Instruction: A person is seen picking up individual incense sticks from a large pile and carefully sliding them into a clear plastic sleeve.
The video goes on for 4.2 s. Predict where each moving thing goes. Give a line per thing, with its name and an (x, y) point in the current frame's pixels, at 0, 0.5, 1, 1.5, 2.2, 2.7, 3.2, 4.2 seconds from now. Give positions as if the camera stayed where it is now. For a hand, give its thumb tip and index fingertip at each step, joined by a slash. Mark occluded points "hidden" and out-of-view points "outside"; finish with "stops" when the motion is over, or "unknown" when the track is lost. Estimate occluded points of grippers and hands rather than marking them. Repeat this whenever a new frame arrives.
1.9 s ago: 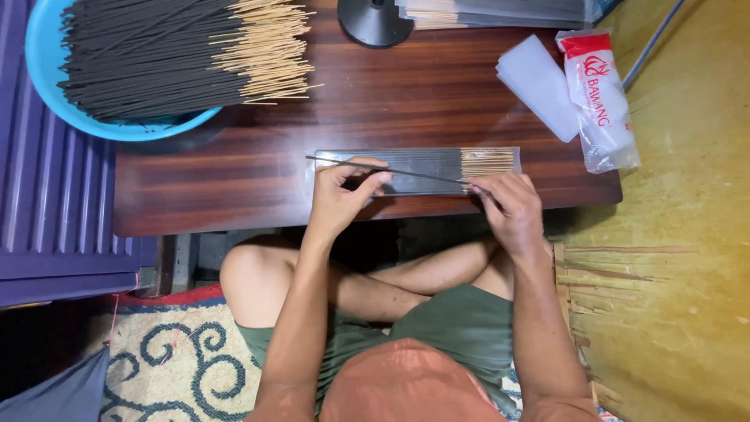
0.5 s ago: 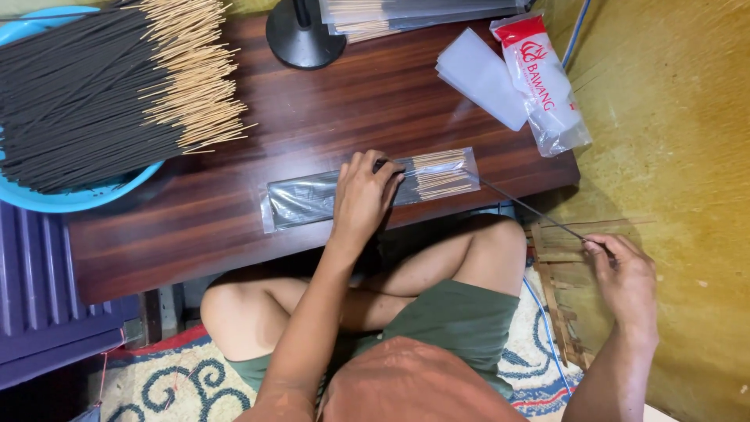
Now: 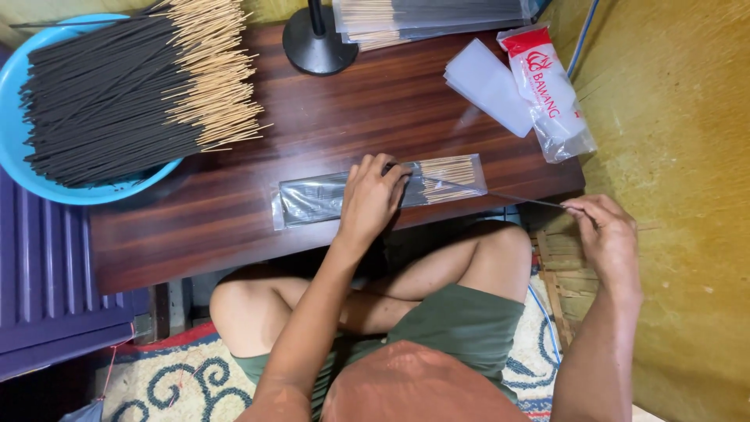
black incense stick with bamboo end: (495, 193) (456, 180) (434, 176) (431, 179) (428, 180) (426, 182) (420, 183) (399, 188)
left hand: (404, 177)/(406, 169) (395, 208)/(380, 171) unknown
right hand: (572, 211)/(565, 202) (540, 183)/(534, 173) (512, 166)/(507, 163) (507, 169)/(503, 168) (509, 172)/(507, 170) (505, 173)/(503, 172) (496, 177)/(495, 173) (473, 176)/(479, 172)

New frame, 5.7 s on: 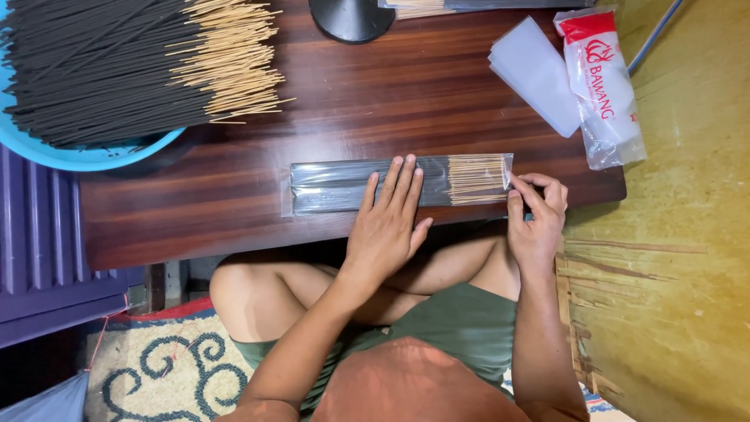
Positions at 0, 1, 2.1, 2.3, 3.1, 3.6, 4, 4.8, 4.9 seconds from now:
left hand: (431, 220)/(418, 170) (432, 220)/(420, 171) (344, 195)/(329, 156) (347, 196)/(329, 155) (447, 219)/(430, 166) (332, 219)/(327, 183) (227, 162)/(223, 144) (144, 26)/(141, 16) (136, 22)/(135, 12)
right hand: (512, 193)/(506, 175) (514, 203)/(514, 197) (327, 199)/(340, 149) (413, 175)/(429, 132) (468, 170)/(478, 130) (468, 168)/(475, 128) (383, 121)/(389, 83) outside outside

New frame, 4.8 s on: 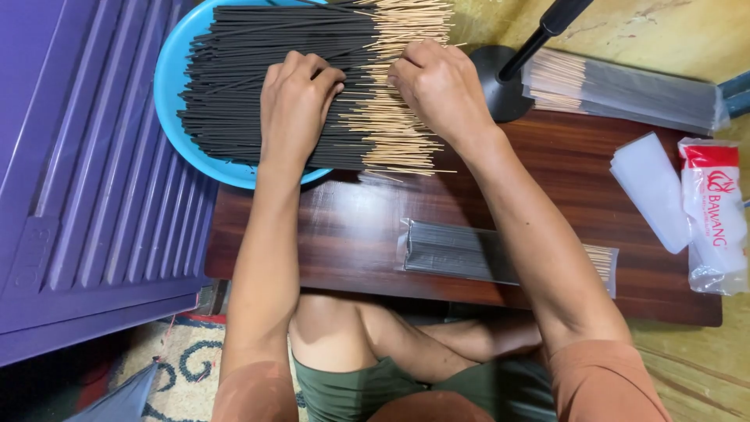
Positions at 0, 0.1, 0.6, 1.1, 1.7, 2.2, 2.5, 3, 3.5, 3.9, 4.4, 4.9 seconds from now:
black incense stick with bamboo end: hidden hidden (458, 133) (469, 277) (479, 278) (483, 276) (481, 279) (483, 280) (482, 279) (482, 278) (493, 279) (488, 281)
left hand: (338, 82)/(339, 74) (337, 80)/(340, 72) (370, 136)/(366, 148) (529, 293)/(538, 284) (529, 301)/(535, 291) (521, 286)/(527, 277) (524, 290)/(532, 282) (529, 300)/(535, 290) (533, 303)/(540, 292) (532, 297)/(537, 289) (525, 294)/(530, 284) (527, 297)/(530, 287)
right hand: (398, 74)/(401, 72) (397, 74)/(400, 71) (553, 170)/(546, 174) (596, 293)/(580, 295) (584, 296)/(572, 301) (613, 297)/(592, 303) (606, 298)/(594, 296) (596, 296)/(579, 307) (584, 295)/(582, 296) (596, 297)/(590, 296) (635, 304)/(601, 310) (606, 303)/(602, 297)

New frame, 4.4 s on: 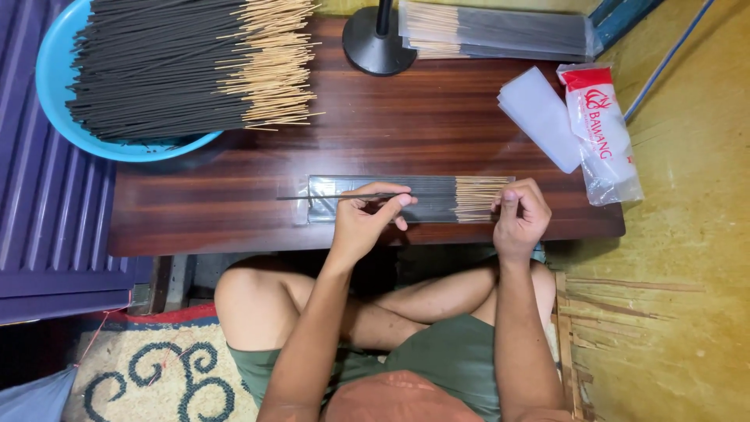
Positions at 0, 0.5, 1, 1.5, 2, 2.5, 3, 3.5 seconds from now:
right hand: (507, 189)/(491, 209) (483, 195)/(486, 194) (481, 197)/(479, 217) (484, 190)/(485, 193) (493, 192)/(486, 205) (475, 200)/(474, 204) (465, 203)/(468, 206) (502, 190)/(489, 202)

